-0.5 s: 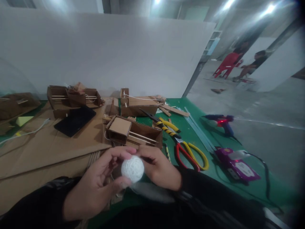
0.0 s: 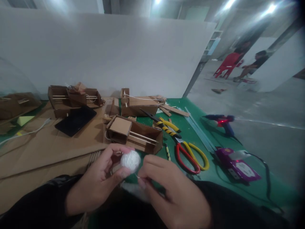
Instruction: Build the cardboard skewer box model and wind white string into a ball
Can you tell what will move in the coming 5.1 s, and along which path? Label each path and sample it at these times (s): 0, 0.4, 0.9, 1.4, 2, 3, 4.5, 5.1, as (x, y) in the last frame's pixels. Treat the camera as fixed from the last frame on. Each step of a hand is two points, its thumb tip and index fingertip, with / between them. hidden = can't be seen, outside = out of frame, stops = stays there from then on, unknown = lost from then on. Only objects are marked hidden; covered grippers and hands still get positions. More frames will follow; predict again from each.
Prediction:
white string ball: (131, 162) (133, 174) (131, 168) (130, 164) (132, 169) (128, 161) (131, 169) (135, 169)
left hand: (127, 167)/(129, 153) (127, 179)/(131, 158) (126, 171)/(127, 157) (130, 169)/(128, 156) (131, 177)/(131, 159) (128, 165)/(124, 153) (131, 172)/(127, 163) (128, 169)/(132, 161)
right hand: (142, 180)/(144, 191) (139, 155)/(137, 160) (130, 167)/(126, 170) (140, 183)/(139, 194) (134, 150)/(134, 153) (130, 175)/(129, 186) (141, 169)/(138, 177) (132, 150)/(132, 152)

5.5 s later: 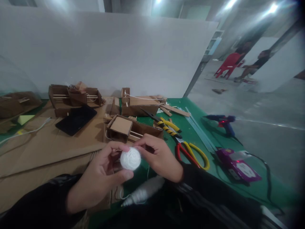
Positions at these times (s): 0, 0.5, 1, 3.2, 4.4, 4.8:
white string ball: (131, 159) (127, 153) (132, 157) hidden hidden hidden
tapered white string spool: (144, 191) (144, 191) (144, 191) (176, 214) hidden hidden
left hand: (132, 170)/(127, 152) (129, 158)/(126, 143) (133, 164)/(134, 149) unknown
right hand: (134, 146)/(133, 150) (134, 170)/(132, 174) (139, 170)/(136, 174) (180, 218)/(173, 192) unknown

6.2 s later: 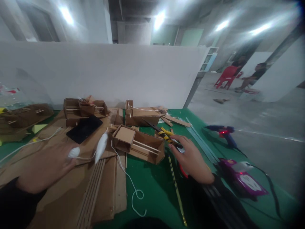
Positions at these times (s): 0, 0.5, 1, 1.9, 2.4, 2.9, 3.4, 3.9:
cardboard skewer box model with sliding block: (139, 145) (139, 145) (139, 145) (141, 143) (143, 142) (154, 148) (173, 153) (172, 155)
yellow and black utility knife: (170, 139) (170, 139) (171, 139) (185, 137) (186, 139) hidden hidden hidden
right hand: (171, 144)/(170, 137) (172, 143)/(171, 138) (173, 146)/(170, 134) (182, 141)/(187, 139) (178, 136)/(182, 133) (175, 145)/(169, 124) (188, 154)/(169, 121) (189, 159)/(167, 123)

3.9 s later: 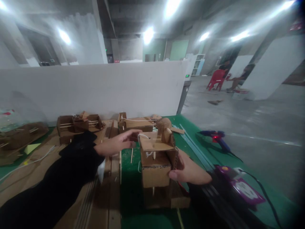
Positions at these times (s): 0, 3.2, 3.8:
cardboard skewer box model with sliding block: (159, 170) (154, 153) (149, 155)
left hand: (138, 142)/(141, 136) (132, 205)/(136, 215) (132, 196)/(136, 205)
right hand: (170, 176)/(153, 137) (143, 146)/(184, 126) (147, 152)/(161, 130)

